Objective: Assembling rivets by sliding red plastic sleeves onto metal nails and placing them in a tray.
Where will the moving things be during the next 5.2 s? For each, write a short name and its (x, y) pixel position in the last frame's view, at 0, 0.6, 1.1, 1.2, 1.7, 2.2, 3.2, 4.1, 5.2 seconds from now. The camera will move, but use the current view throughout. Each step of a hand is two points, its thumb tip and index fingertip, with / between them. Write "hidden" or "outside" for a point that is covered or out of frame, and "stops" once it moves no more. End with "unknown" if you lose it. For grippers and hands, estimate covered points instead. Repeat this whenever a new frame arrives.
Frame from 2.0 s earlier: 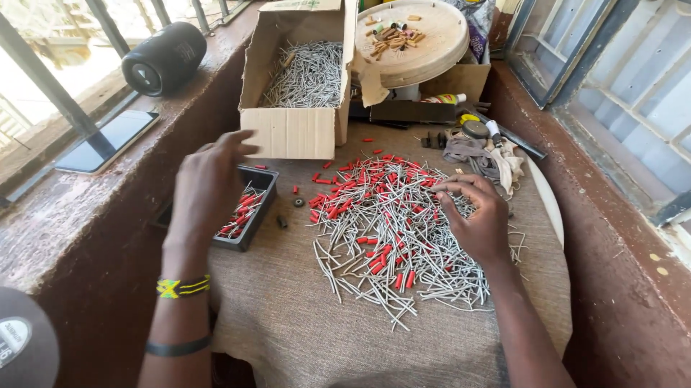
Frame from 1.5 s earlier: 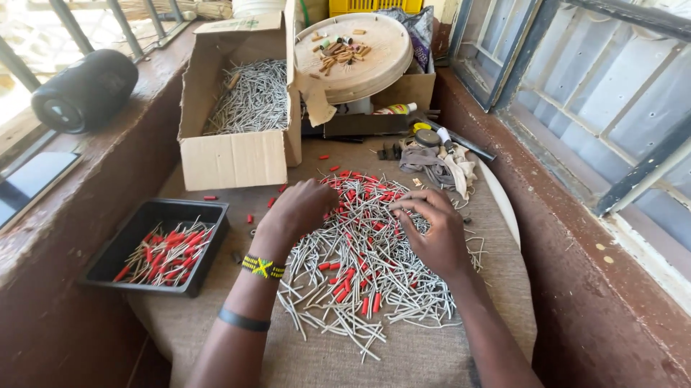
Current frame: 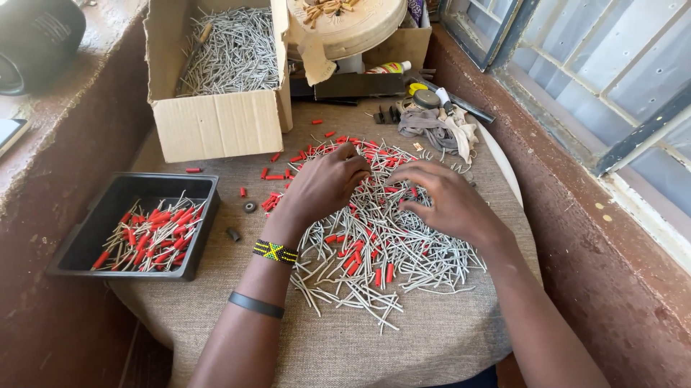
red plastic sleeve: hidden hidden (351, 161) (349, 163) hidden hidden (378, 163) (387, 170) (379, 163)
metal nail: hidden hidden hidden hidden hidden (388, 185) (395, 168) (395, 172) (397, 166)
left hand: (368, 174)/(364, 175) (364, 173)/(362, 172) (371, 160)/(369, 160) (370, 163)/(366, 161) (371, 170)/(363, 169) (374, 167)/(368, 165) (376, 155)/(376, 152) (383, 169)/(386, 167) (377, 161)/(383, 169)
right hand: (399, 207)/(391, 187) (387, 225)/(382, 212) (403, 197)/(402, 190) (402, 202)/(399, 196) (387, 222)/(380, 207) (394, 190)/(386, 186) (399, 173)/(389, 171) (400, 173)/(392, 170) (405, 170)/(399, 167)

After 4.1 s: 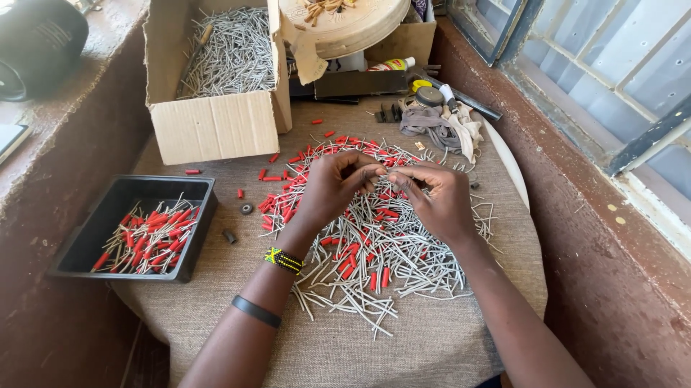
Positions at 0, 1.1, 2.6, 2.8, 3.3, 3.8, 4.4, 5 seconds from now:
left hand: (380, 169)/(382, 168) (373, 162)/(379, 170) (384, 165)/(389, 168) (384, 164)/(387, 165) (375, 154)/(381, 163) (384, 163)/(386, 153) (385, 161)/(385, 151) (385, 171)/(388, 163)
right hand: (396, 174)/(389, 171) (402, 171)/(395, 168) (410, 165)/(408, 152) (408, 169)/(406, 158) (411, 170)/(404, 168) (411, 162)/(407, 154) (410, 164)/(402, 158) (399, 172)/(392, 168)

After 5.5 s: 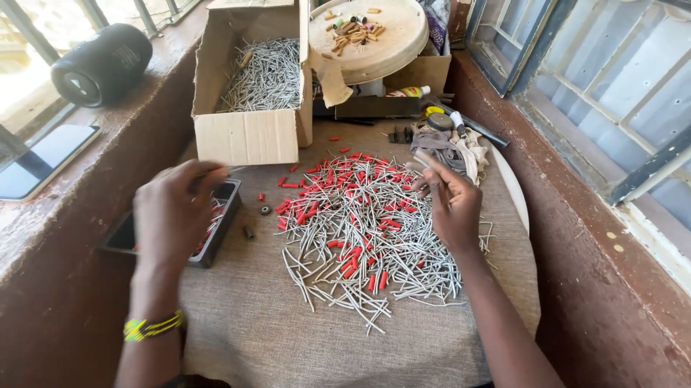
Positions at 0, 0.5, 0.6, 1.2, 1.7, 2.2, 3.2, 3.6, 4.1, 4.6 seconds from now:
red plastic sleeve: hidden hidden hidden hidden hidden hidden (383, 172) (392, 175) (395, 178) (406, 190)
metal nail: hidden hidden hidden hidden hidden hidden (420, 175) (424, 178) (422, 180) (416, 191)
left hand: (225, 169)/(220, 166) (348, 187)/(363, 188) (372, 186)/(391, 188) (379, 191)/(381, 190) (392, 185)/(411, 182) (401, 183)/(402, 181) (382, 174)/(387, 166) (388, 175)/(395, 166) (390, 175)/(400, 170) (402, 187)/(411, 185)
right hand: (428, 174)/(419, 155) (447, 169)/(438, 162) (449, 170)/(442, 163) (427, 201)/(423, 196) (408, 214)/(413, 197) (425, 206)/(433, 194) (438, 178)/(443, 176) (443, 183)/(451, 183) (442, 182)/(450, 182) (416, 190)/(423, 187)

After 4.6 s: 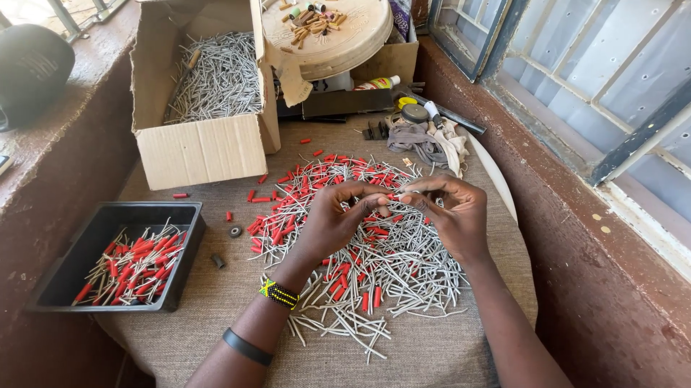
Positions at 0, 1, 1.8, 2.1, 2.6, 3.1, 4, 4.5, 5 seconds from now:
red plastic sleeve: (391, 196) hidden (368, 183) (371, 184) (372, 187) (371, 185) (373, 197) (375, 205) (374, 198)
metal nail: hidden hidden (385, 182) (386, 185) (384, 187) (387, 187) (382, 197) (384, 204) (395, 201)
left hand: (386, 194)/(396, 190) (357, 182)/(368, 178) (363, 182)/(370, 176) (365, 184)/(371, 177) (368, 190)/(373, 179) (364, 186)/(370, 180) (366, 194)/(376, 198) (374, 202)/(376, 197) (374, 205)/(377, 186)
right hand: (401, 194)/(408, 190) (405, 206)/(403, 204) (393, 181)/(410, 178) (398, 184)/(423, 176) (395, 183)/(425, 176) (397, 189)/(399, 183) (394, 194)/(395, 192) (391, 202)/(391, 186) (393, 207)/(389, 188)

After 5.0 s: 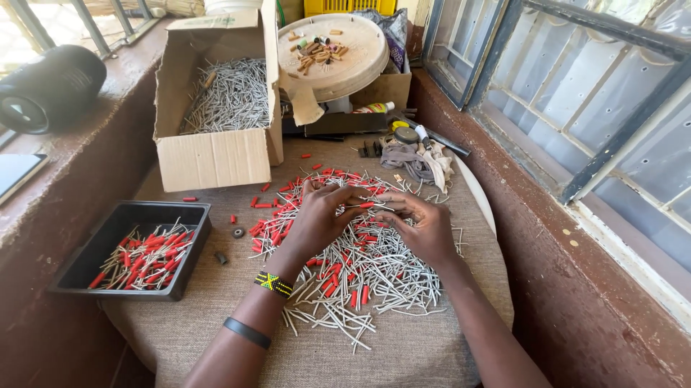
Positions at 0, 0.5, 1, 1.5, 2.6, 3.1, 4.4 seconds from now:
metal nail: hidden hidden hidden hidden (382, 195) (379, 197) (155, 196)
left hand: (366, 211)/(369, 194) (369, 211)/(374, 204) (356, 200)/(355, 197) (357, 200)/(356, 196) (366, 203)/(369, 195) (362, 204)/(369, 203) (146, 198)/(147, 217)
right hand: (383, 214)/(379, 197) (387, 210)/(384, 197) (391, 233)/(385, 232) (387, 221)/(383, 222) (387, 185)/(392, 181) (387, 194)/(391, 190) (388, 195)/(384, 203)

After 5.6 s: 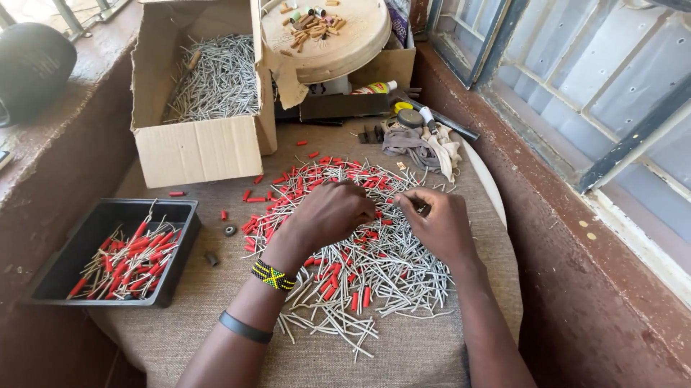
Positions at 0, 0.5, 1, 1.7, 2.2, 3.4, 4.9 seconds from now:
red plastic sleeve: hidden hidden (357, 175) (354, 178) (356, 183) (345, 172) (372, 178)
left hand: (367, 223)/(367, 218) (359, 211)/(362, 205) (358, 179)/(354, 170) (359, 185)/(363, 176) (361, 190)/(363, 179) (345, 170)/(349, 170) (375, 180)/(377, 178)
right hand: (400, 196)/(395, 204) (401, 249)/(396, 232) (384, 205)/(378, 197) (381, 199)/(381, 188) (386, 195)/(381, 191) (374, 237)/(374, 223) (385, 183)/(386, 178)

